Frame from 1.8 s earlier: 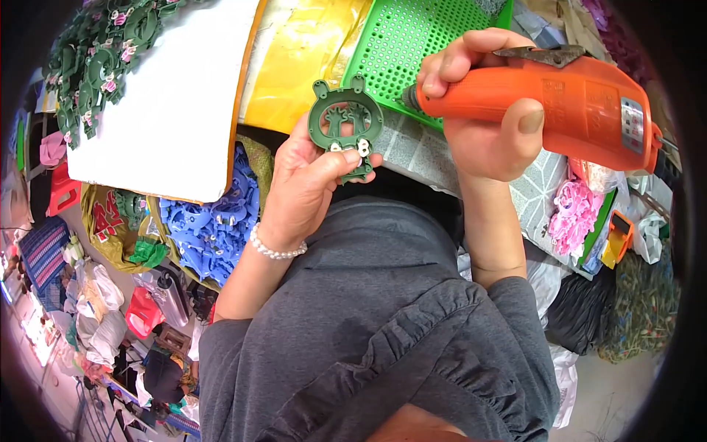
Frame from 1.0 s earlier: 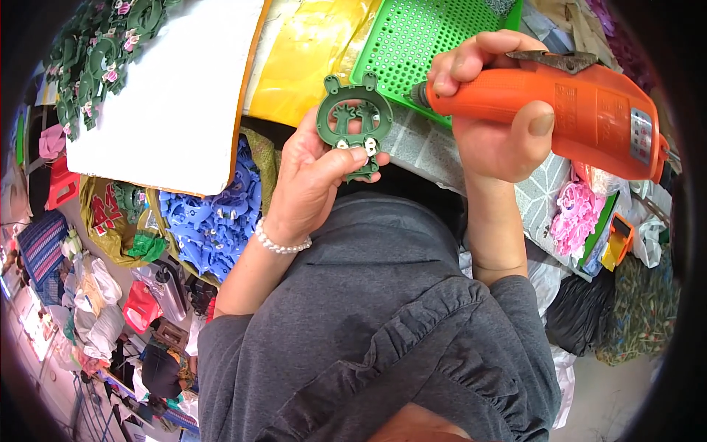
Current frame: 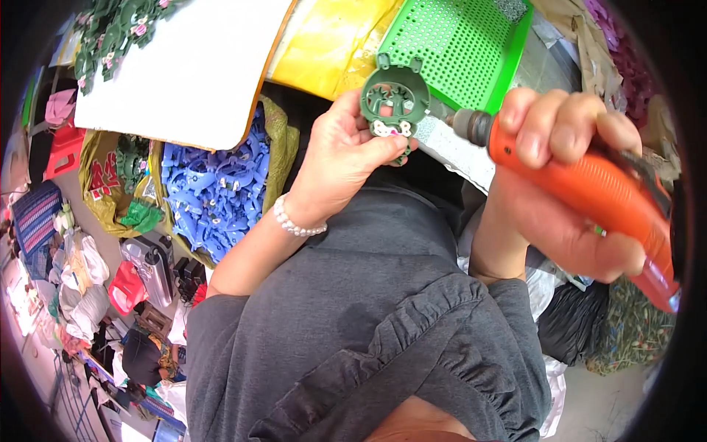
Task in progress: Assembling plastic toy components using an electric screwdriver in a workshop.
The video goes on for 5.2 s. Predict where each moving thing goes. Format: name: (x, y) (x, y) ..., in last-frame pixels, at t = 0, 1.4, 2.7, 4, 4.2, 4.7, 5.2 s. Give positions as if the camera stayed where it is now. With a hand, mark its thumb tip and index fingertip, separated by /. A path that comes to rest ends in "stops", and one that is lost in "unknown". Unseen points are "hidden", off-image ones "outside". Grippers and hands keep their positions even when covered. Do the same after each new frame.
orange electric screwdriver: (585, 182) (565, 271) (536, 274) (602, 145) (593, 139) (586, 149) (579, 154)
green plastic bear-shaped toy shell: (394, 106) (405, 113) (406, 121) (487, 88) (473, 83) (475, 88) (473, 93)
left hand: (404, 137)/(396, 101) (417, 152)/(407, 106) (417, 157)/(398, 107) (455, 101)/(499, 74) (432, 64)/(473, 45) (435, 51)/(479, 80) (437, 42)/(471, 66)
right hand: (630, 302)/(633, 120) (573, 382)/(628, 244) (534, 344)/(551, 209) (505, 143)/(542, 105) (495, 144)/(535, 101) (483, 146)/(532, 112) (478, 159)/(520, 117)

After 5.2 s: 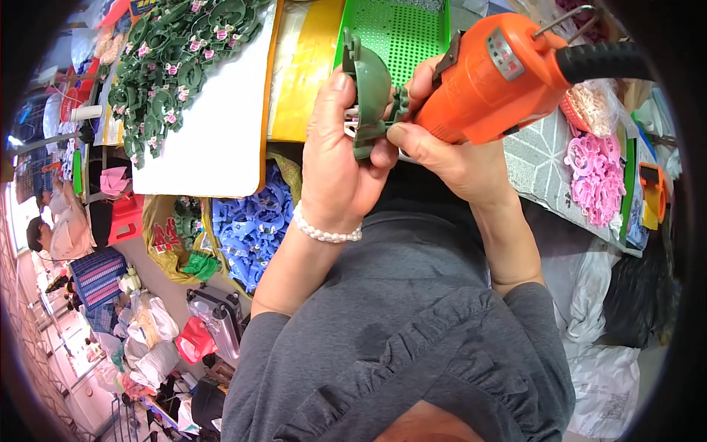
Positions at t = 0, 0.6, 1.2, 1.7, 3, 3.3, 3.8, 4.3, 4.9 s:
orange electric screwdriver: (492, 83) (484, 73) (511, 70) (471, 68) (499, 73) (500, 78) (494, 76) (512, 77) (494, 82)
green plastic bear-shaped toy shell: (370, 94) (367, 87) (330, 102) (349, 122) (385, 77) (384, 87) (383, 89) (360, 77) (378, 91)
left hand: (332, 74)/(367, 75) (322, 70)/(356, 71) (300, 77)/(340, 58) (334, 97)/(355, 68) (364, 140)/(378, 88) (372, 142)/(374, 85) (368, 143)/(368, 88) (363, 138)/(353, 82) (379, 142)/(362, 92)
right hand: (394, 139)/(414, 89) (389, 131)/(406, 85) (420, 93)/(436, 63) (385, 122)/(395, 89) (411, 107)/(423, 87) (412, 108)/(425, 85) (408, 109)/(423, 83) (416, 104)/(433, 75) (405, 126)/(416, 91)

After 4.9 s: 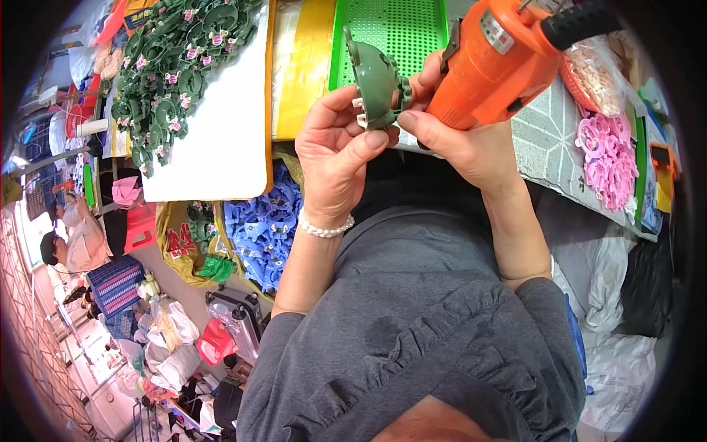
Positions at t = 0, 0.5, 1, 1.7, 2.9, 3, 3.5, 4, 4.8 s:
orange electric screwdriver: (495, 64) (499, 65) (511, 78) (506, 77) (490, 39) (491, 40) (499, 39) outside outside
green plastic bear-shaped toy shell: (377, 83) (385, 84) (301, 106) hidden hidden hidden hidden hidden hidden
green plastic bear-shaped toy shell: (167, 113) (167, 113) (167, 113) (167, 113) (187, 108) (189, 110) (206, 132) (194, 148) (339, 120)
left hand: (383, 135)/(361, 85) (386, 135)/(365, 84) (325, 147)/(281, 113) (199, 220)/(170, 245) (179, 120)/(167, 124) (178, 125)/(167, 127) (196, 144)/(189, 140) (184, 152)/(184, 144) (332, 131)/(338, 98)
right hand: (407, 117)/(415, 80) (414, 119)/(424, 79) (460, 97)/(467, 59) (450, 93)/(465, 59) (427, 63)/(442, 27) (429, 63)/(444, 28) (442, 56)/(455, 24) (439, 0)/outside outside

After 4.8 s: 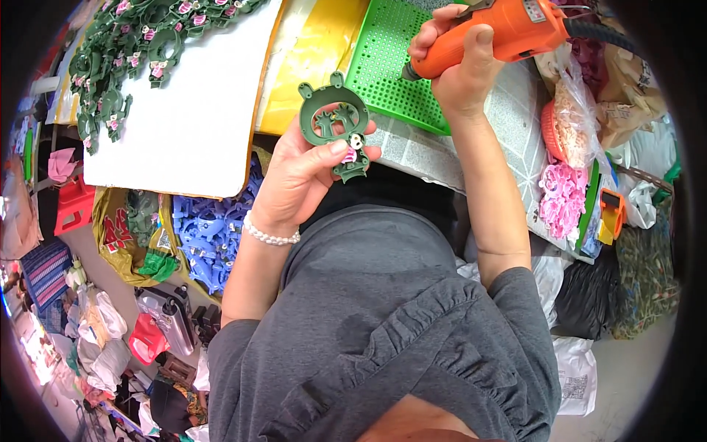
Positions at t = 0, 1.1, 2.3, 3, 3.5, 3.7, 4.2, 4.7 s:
orange electric screwdriver: (495, 35) (537, 65) (523, 133) (517, 137) (511, 138) (506, 141) (495, 159) (494, 31)
green plastic bear-shaped toy shell: (336, 125) (345, 122) (357, 124) (357, 127) (357, 129) (357, 129) (355, 130) (333, 134)
left hand: (344, 141)/(347, 103) (365, 150)/(353, 105) (378, 154)/(360, 110) (377, 156)/(361, 113) (377, 157)/(362, 120) (379, 159)/(364, 122) (377, 159)/(364, 121) (358, 161)/(341, 113)
right hand: (492, 28)/(456, 10) (579, 68)/(478, 13) (584, 192)/(456, 60) (583, 205)/(454, 66) (565, 198)/(439, 70) (557, 201)/(436, 77) (544, 222)/(430, 91) (530, 54)/outside

